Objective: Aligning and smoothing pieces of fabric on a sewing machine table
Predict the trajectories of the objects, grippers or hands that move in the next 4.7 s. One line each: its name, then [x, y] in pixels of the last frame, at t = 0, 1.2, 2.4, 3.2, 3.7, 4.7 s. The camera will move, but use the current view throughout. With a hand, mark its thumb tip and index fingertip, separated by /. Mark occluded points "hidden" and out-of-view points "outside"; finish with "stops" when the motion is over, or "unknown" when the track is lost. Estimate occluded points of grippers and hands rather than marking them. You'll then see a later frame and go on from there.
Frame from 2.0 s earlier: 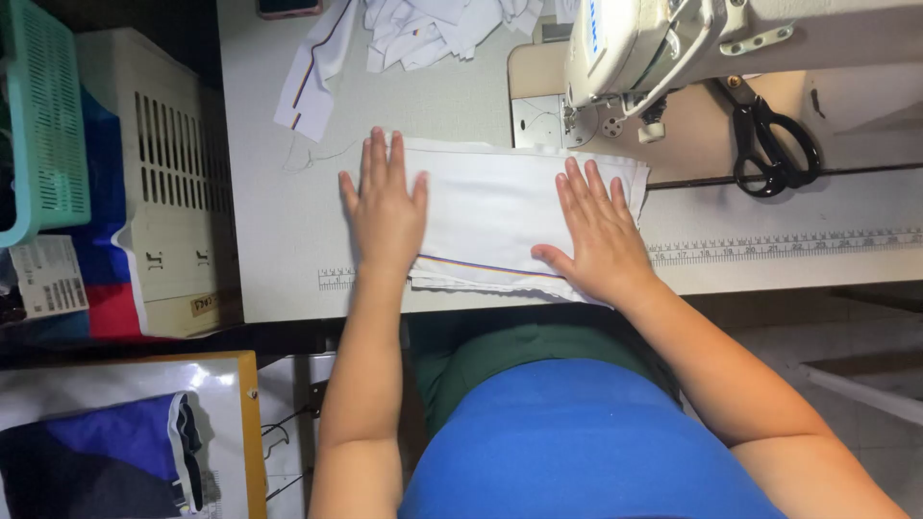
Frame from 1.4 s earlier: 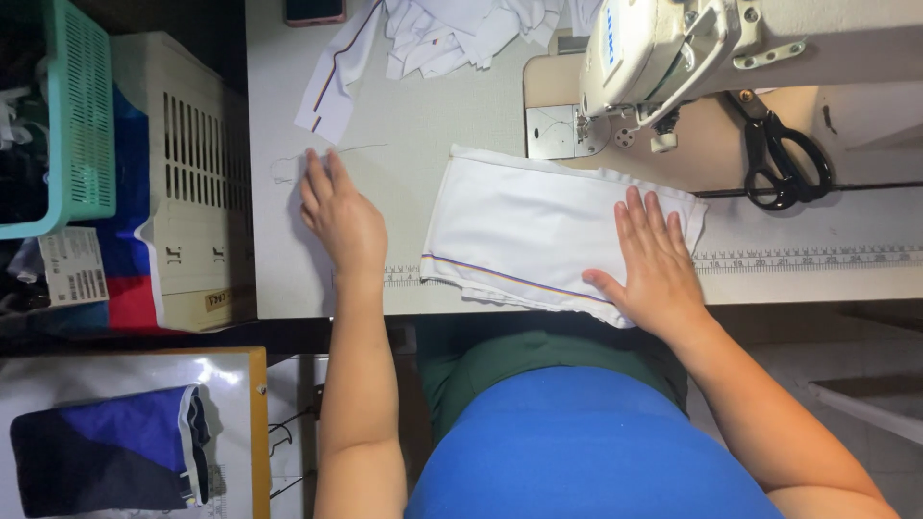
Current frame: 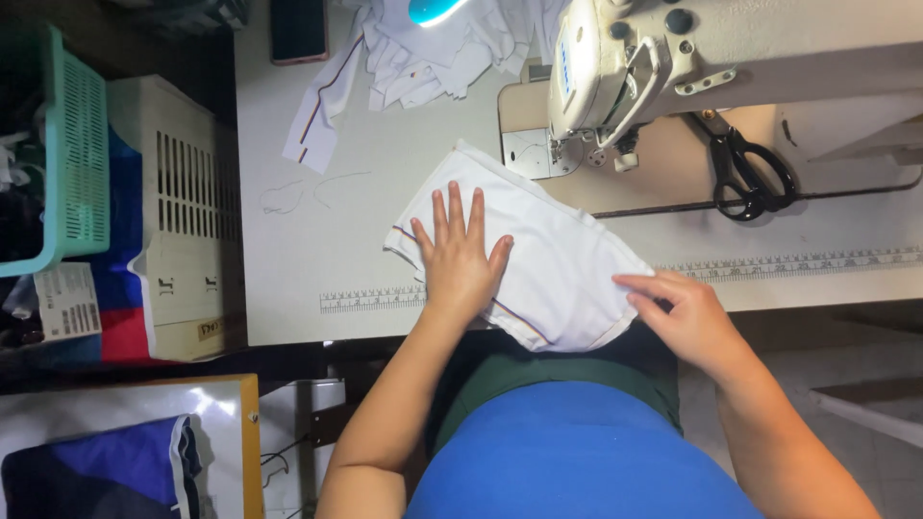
white fabric piece with colored stripe: [522, 252] [555, 251] [625, 247] [626, 249] [598, 250] [493, 245]
black scissors: [741, 166] [741, 166] [724, 135] [799, 137] [755, 143] [755, 143]
left hand: [510, 238]/[478, 194] [482, 181]/[472, 157] [510, 175]/[515, 161] [510, 171]/[533, 151] [491, 219]/[483, 208] [494, 245]/[463, 190]
right hand: [633, 300]/[619, 281] [635, 248]/[651, 209] [710, 156]/[734, 118] [727, 111]/[735, 117] [686, 231]/[685, 213] [551, 262]/[583, 186]

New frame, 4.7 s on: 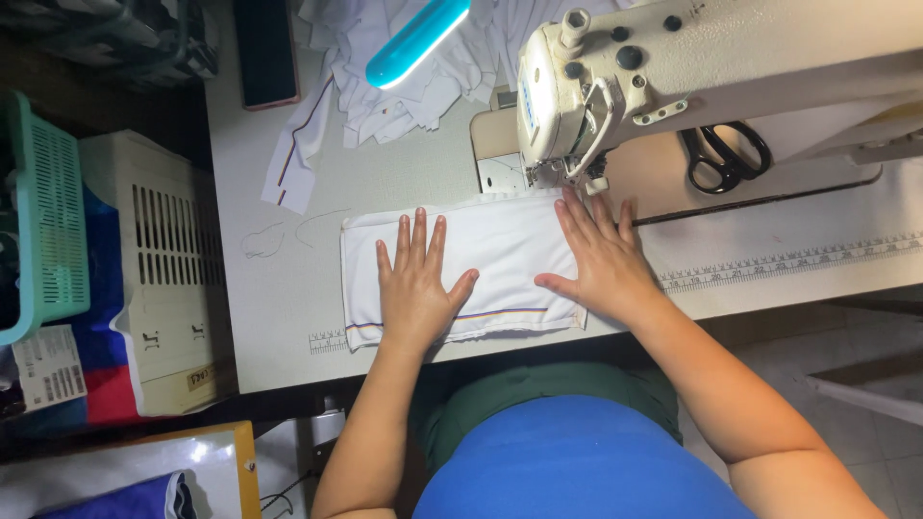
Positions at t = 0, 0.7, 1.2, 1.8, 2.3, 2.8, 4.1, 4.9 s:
white fabric piece with colored stripe: [476, 271] [453, 256] [448, 236] [447, 235] [442, 238] [443, 236] [438, 231] [444, 225]
right hand: [535, 283]/[559, 205] [535, 257]/[550, 183] [527, 240]/[543, 169] [526, 237]/[541, 168] [548, 281]/[557, 254] [549, 282]/[553, 271] [548, 268]/[545, 229] [554, 261]/[546, 224]

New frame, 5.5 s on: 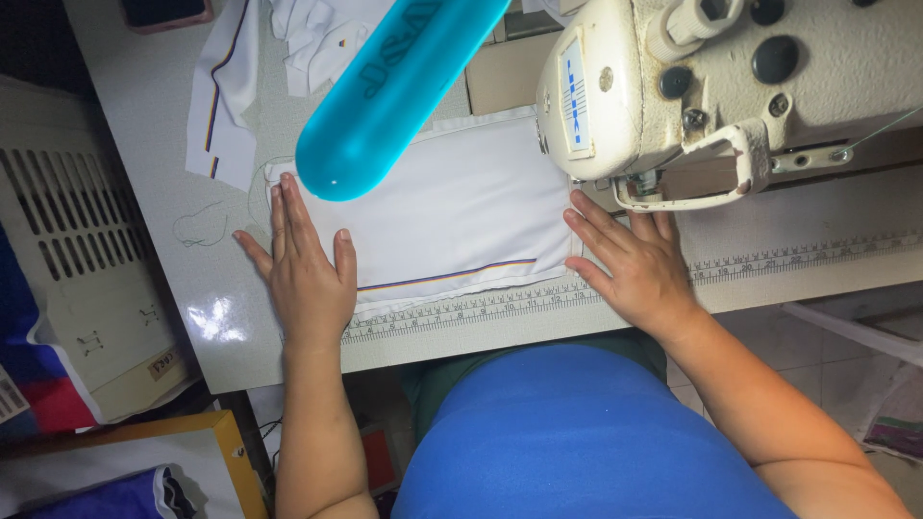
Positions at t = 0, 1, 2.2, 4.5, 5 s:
white fabric piece with colored stripe: [436, 216] [423, 179] [413, 151] [404, 142] [407, 142]
left hand: [339, 233]/[290, 186] [329, 202]/[276, 153] [311, 166]/[249, 115] stops
right hand: [570, 261]/[568, 215] [561, 227]/[557, 179] [562, 192]/[580, 118] unknown

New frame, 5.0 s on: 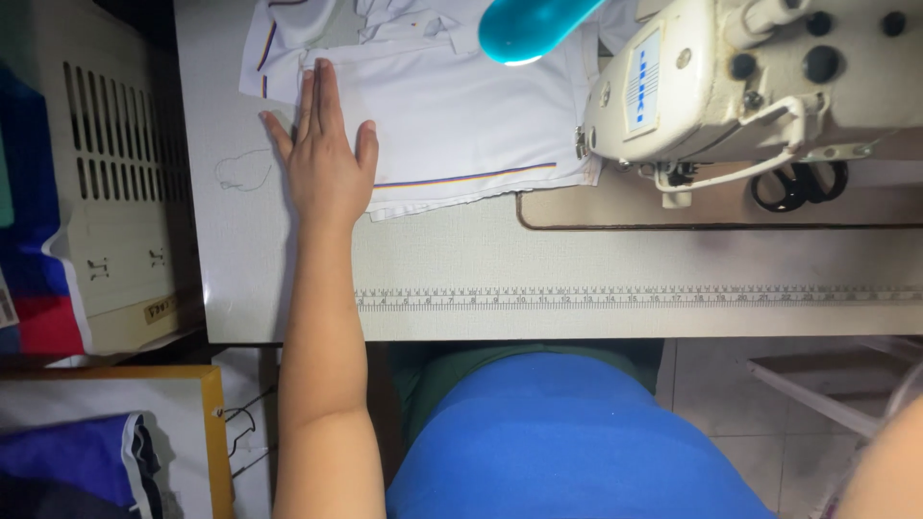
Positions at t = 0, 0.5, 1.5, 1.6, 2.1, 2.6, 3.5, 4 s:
white fabric piece with colored stripe: [459, 123] [457, 172] [519, 264] [517, 262] [516, 256] [541, 266] [553, 269] [549, 265]
left hand: [368, 127]/[323, 68] [395, 251]/[360, 195] [553, 139]/[572, 106] [566, 138]/[564, 117] [573, 129]/[567, 127] [568, 116]/[569, 117] [571, 105]/[569, 108] [584, 105]/[596, 102]

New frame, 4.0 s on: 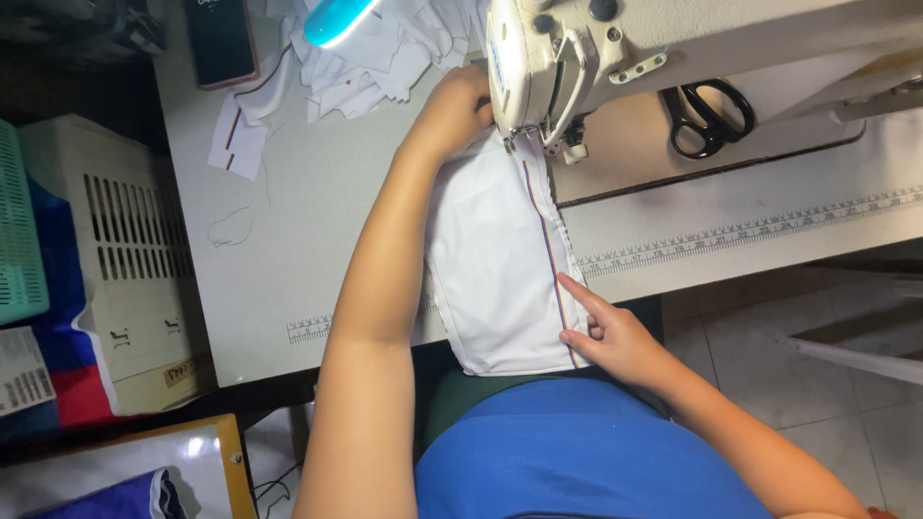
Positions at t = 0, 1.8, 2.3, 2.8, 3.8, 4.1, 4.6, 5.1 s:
left hand: [492, 110]/[503, 106] [510, 220]/[473, 163] [525, 206]/[486, 146] [525, 205]/[486, 144] [510, 199]/[473, 143] [508, 204]/[471, 147] [457, 246]/[437, 192] [465, 286]/[449, 221]

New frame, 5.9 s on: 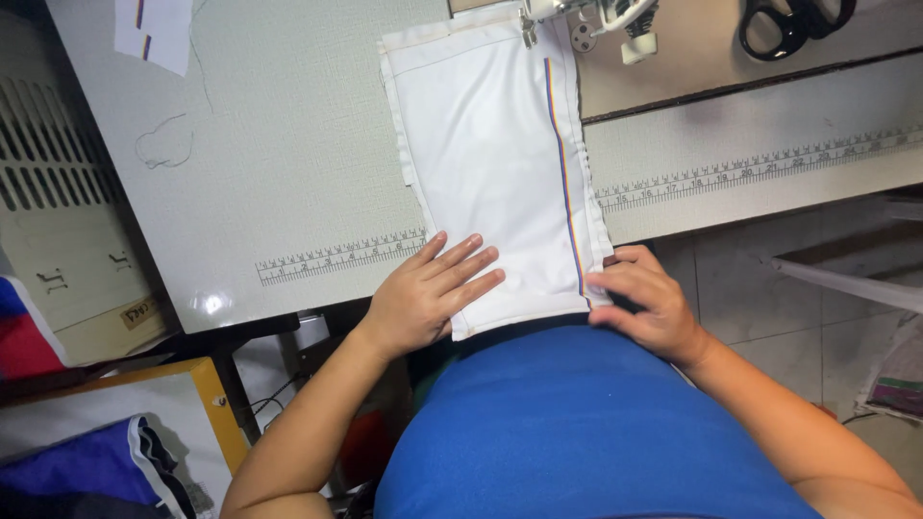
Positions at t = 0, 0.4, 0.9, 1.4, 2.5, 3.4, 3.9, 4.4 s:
white fabric piece with colored stripe: [498, 173] [495, 170] [491, 163] [486, 135] [467, 74] [465, 31] [458, 6] outside
left hand: [475, 316]/[504, 274] [475, 312]/[500, 280] [474, 310]/[495, 276] [463, 282]/[485, 249] [438, 206]/[467, 178] [428, 144]/[457, 115] [379, 110]/[437, 64] [375, 82]/[429, 33]
right hand: [590, 313]/[592, 270] [605, 313]/[586, 290] [597, 299]/[575, 286] [590, 277]/[569, 261] [575, 202]/[560, 188] [573, 122]/[552, 117] [571, 86]/[548, 81] [563, 47]/[537, 40]

